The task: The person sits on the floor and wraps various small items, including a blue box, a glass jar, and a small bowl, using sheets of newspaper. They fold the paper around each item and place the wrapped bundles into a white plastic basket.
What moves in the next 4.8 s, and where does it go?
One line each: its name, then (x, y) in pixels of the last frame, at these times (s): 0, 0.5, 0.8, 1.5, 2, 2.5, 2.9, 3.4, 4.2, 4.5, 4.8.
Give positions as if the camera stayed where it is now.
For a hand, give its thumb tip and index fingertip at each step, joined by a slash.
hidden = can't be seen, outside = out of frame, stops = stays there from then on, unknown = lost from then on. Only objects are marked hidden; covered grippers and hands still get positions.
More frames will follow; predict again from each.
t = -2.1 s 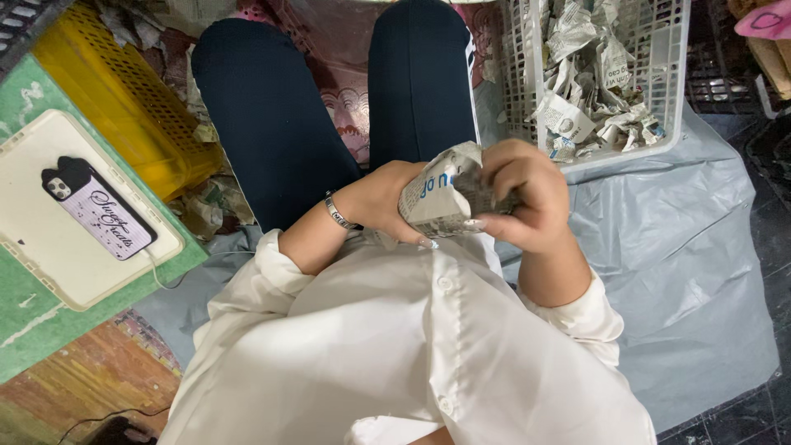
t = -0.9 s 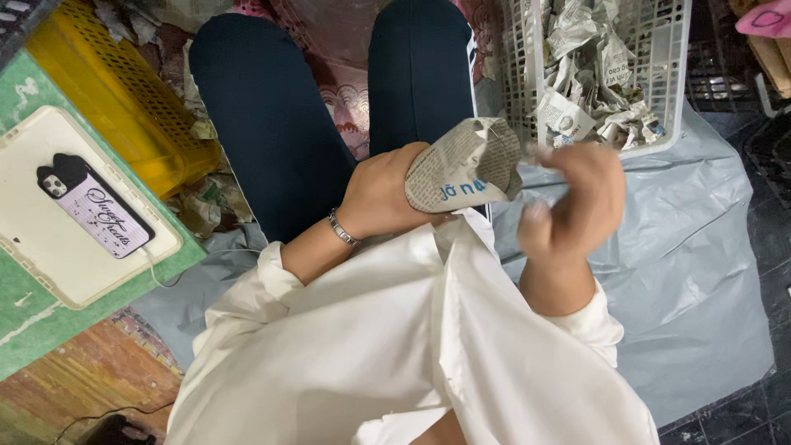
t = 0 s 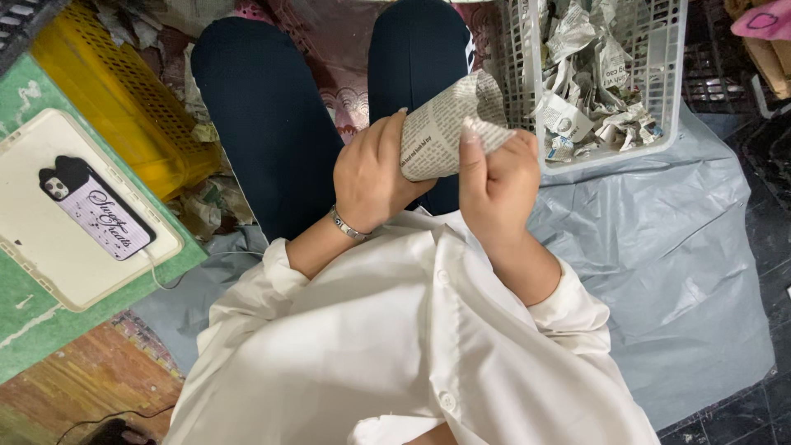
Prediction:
newspaper-wrapped cylindrical bundle: (447, 129) (448, 131) (450, 137) (450, 175) (458, 191) (453, 216) (457, 214) (446, 229) (446, 152) (439, 155) (430, 93)
left hand: (434, 168)/(403, 108) (431, 162)/(403, 108) (434, 180)/(407, 115) (440, 239)/(451, 162) (436, 253)/(455, 185) (429, 261)/(452, 203) (422, 269)/(453, 222) (414, 265)/(455, 207) (436, 205)/(426, 143) (420, 202)/(417, 133) (382, 164)/(427, 104)
right hand: (458, 143)/(466, 157) (461, 135)/(468, 139) (459, 142)/(466, 155) (481, 228)/(491, 191) (475, 248)/(510, 202) (476, 254)/(446, 199) (485, 273)/(479, 164) (466, 256)/(430, 195) (483, 103)/(465, 103) (468, 134)/(472, 86) (480, 153)/outside

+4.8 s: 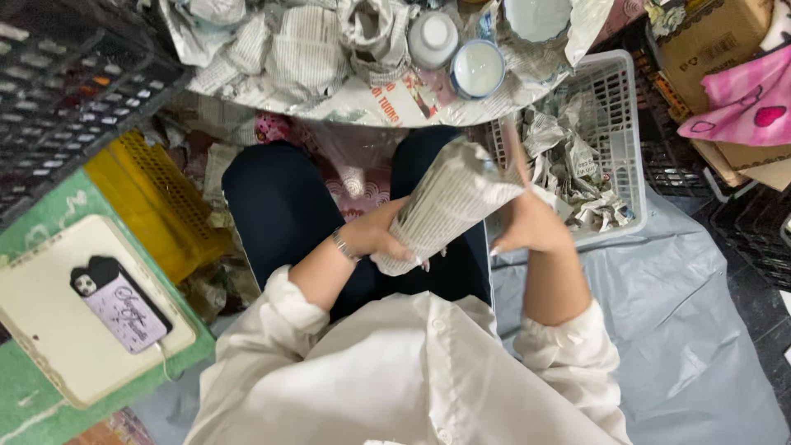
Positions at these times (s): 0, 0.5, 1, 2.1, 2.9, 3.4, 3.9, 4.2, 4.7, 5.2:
newspaper-wrapped cylindrical bundle: (445, 204) (462, 103) (485, 91) hidden hidden hidden hidden outside outside outside
left hand: (410, 260)/(441, 210) (397, 73)/(418, 86) (410, 55)/(442, 51) (456, 53)/(480, 58) (461, 62)/(485, 62) (461, 61)/(484, 60) (465, 70)/(486, 71) (465, 71)/(484, 72) (480, 91)/(487, 105) (473, 109)/(485, 104)
right hand: (494, 257)/(505, 118) (447, 122)/(487, 71) (445, 99)/(497, 43) unknown

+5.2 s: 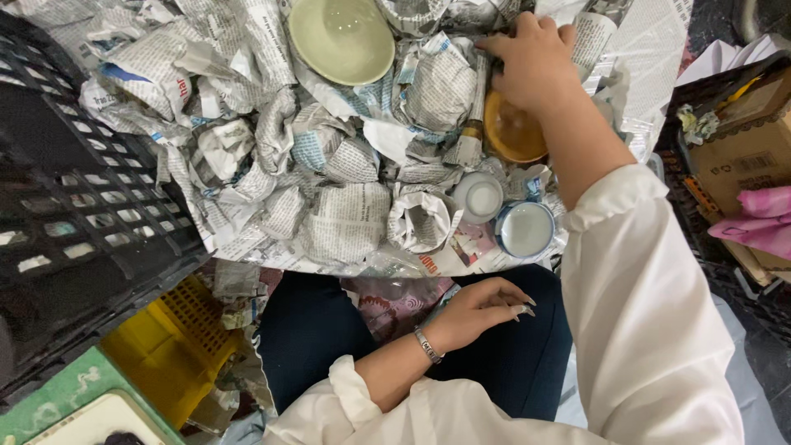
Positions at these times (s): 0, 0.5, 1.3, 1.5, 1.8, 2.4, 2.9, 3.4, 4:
newspaper sheet with brown tape: (473, 114) (480, 117) (440, 187) (441, 201) (467, 200) (437, 193) (456, 166) (462, 151) (498, 205)
left hand: (514, 313)/(524, 301) (505, 323)/(519, 307) (394, 216)/(355, 184) (432, 253)/(372, 181) (402, 224)/(374, 171) (364, 220)/(369, 184) (307, 206)/(329, 182) (357, 242)/(391, 217) (467, 290)/(461, 274)
right hand: (499, 78)/(486, 41) (520, 102)/(526, 73) (483, 215)/(488, 186) (514, 187)/(509, 179) (555, 174)/(563, 144) (438, 261)/(478, 189) (560, 152)/(567, 124) (518, 163)/(552, 132) (596, 195)/(577, 162)

